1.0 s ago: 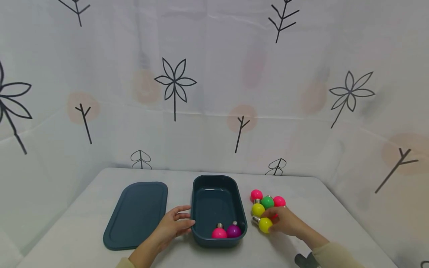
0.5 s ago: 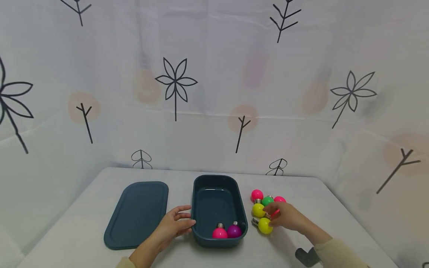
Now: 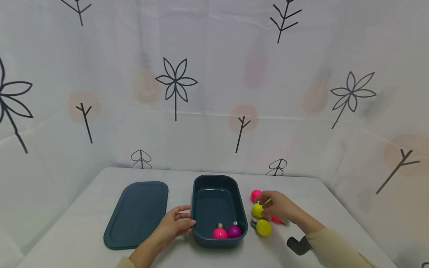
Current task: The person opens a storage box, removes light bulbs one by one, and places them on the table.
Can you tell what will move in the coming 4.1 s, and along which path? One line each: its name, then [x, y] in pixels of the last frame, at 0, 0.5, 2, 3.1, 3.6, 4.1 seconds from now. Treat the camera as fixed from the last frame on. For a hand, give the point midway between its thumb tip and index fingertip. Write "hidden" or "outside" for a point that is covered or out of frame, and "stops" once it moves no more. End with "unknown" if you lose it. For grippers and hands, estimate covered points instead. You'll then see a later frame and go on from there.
pink light bulb: [220, 233] [220, 233] [220, 233] [217, 233] [215, 221] [220, 210]
right hand: [265, 210] [246, 201] [221, 230] [223, 235] [221, 222] [226, 211]

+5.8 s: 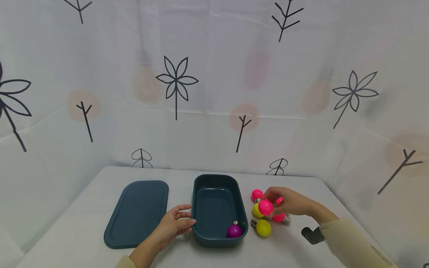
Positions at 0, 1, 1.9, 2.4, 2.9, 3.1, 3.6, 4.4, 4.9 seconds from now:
pink light bulb: [265, 208] [273, 220] [270, 223] stops
purple light bulb: [235, 230] [235, 230] [235, 230] [235, 230] [235, 230] [235, 230] [235, 230] [231, 231] [226, 221]
right hand: [272, 209] [279, 222] [277, 224] [272, 210] [254, 202] [246, 203] [231, 217] [231, 230] [231, 226]

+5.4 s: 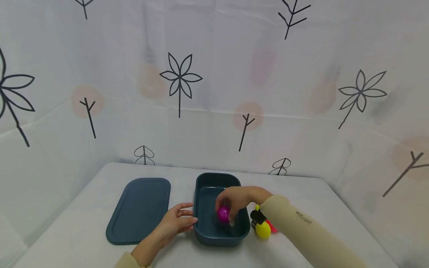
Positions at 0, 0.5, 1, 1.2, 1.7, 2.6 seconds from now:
purple light bulb: [225, 214] [235, 205] [256, 205] [264, 205] [283, 207] hidden
right hand: [229, 218] [240, 207] [261, 207] [269, 207] [287, 209] unknown

